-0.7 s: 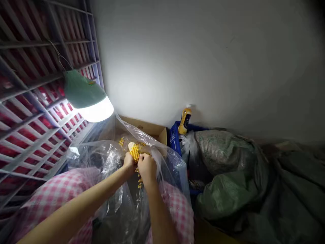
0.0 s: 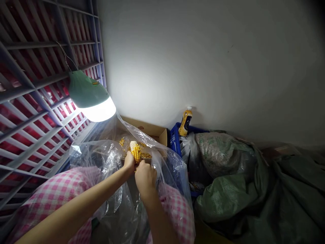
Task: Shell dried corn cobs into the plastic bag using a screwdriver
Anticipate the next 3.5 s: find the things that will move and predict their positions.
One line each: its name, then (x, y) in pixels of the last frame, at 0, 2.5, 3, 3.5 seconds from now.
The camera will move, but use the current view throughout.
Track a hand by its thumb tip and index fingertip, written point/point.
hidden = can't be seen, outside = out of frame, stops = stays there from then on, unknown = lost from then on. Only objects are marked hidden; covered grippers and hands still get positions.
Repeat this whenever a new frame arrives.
right hand: (144, 164)/(141, 166) (139, 161)/(139, 162) (144, 158)/(144, 159) (152, 157)/(150, 161)

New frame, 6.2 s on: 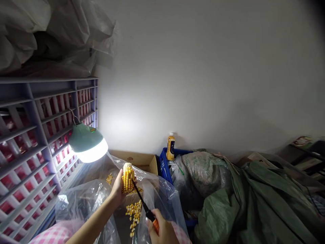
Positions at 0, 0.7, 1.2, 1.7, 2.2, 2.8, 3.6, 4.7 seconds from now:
dried yellow corn cob: (128, 178) hidden hidden (125, 189) (124, 188) (120, 185) (120, 185) (123, 185)
orange and black screwdriver: (147, 211) (133, 211) (145, 214) (139, 229) (133, 226) (126, 222) (131, 223) (137, 216)
right hand: (148, 221)/(146, 215) (134, 214)/(132, 215) (148, 220)/(146, 220) (143, 241)/(141, 237) (135, 239)/(135, 233) (126, 224)/(120, 232) (134, 216)/(125, 223) (138, 223)/(137, 224)

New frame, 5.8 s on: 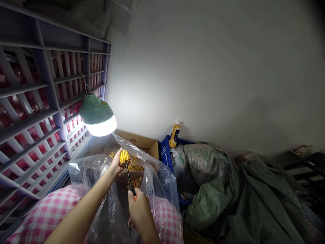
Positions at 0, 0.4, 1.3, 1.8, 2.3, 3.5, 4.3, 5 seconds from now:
dried yellow corn cob: (124, 158) (124, 159) (122, 163) (120, 165) (119, 167) stops
left hand: (124, 149)/(127, 153) (122, 150)/(126, 153) (121, 154)/(122, 158) (119, 156)/(120, 159) (118, 159)/(120, 162) (116, 160)/(118, 163) stops
right hand: (132, 193)/(128, 196) (132, 193)/(132, 192) (132, 187)/(126, 193) (131, 187)/(125, 194) (129, 190)/(125, 195) (128, 187)/(124, 194) (129, 185)/(121, 196) (125, 190)/(124, 195)

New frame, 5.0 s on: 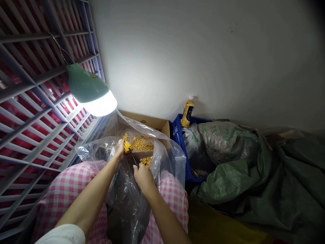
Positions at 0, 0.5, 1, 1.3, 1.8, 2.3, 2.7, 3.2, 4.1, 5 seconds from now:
orange and black screwdriver: (137, 165) (140, 164) (138, 168) (137, 167) (137, 166) (137, 166) (132, 169) (129, 168) (132, 167) (133, 165)
right hand: (135, 167)/(135, 170) (138, 165)/(136, 170) (138, 164)/(133, 173) (136, 165)/(132, 172) (134, 167)/(134, 170) (135, 167)/(136, 169) (130, 174)/(132, 172) (126, 174)/(125, 169) (130, 176)/(129, 168) (135, 174)/(134, 166)

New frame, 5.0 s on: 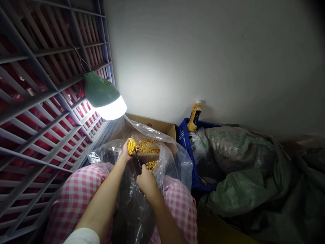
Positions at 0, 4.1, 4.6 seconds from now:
orange and black screwdriver: (141, 169) (139, 156) (138, 170)
right hand: (142, 178)/(141, 170) (134, 163)/(133, 163) (137, 174)/(138, 172)

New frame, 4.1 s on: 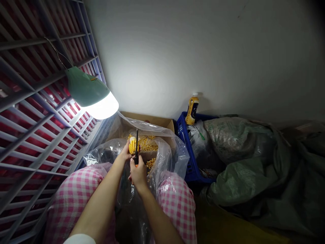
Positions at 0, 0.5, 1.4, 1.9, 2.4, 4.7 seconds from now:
orange and black screwdriver: (137, 155) (136, 168) (142, 160) (139, 167) (137, 165) (140, 165)
right hand: (131, 161)/(131, 162) (135, 172)/(136, 170) (141, 165)/(141, 164) (138, 169)/(138, 169) (136, 166)/(135, 169) (139, 163)/(138, 167)

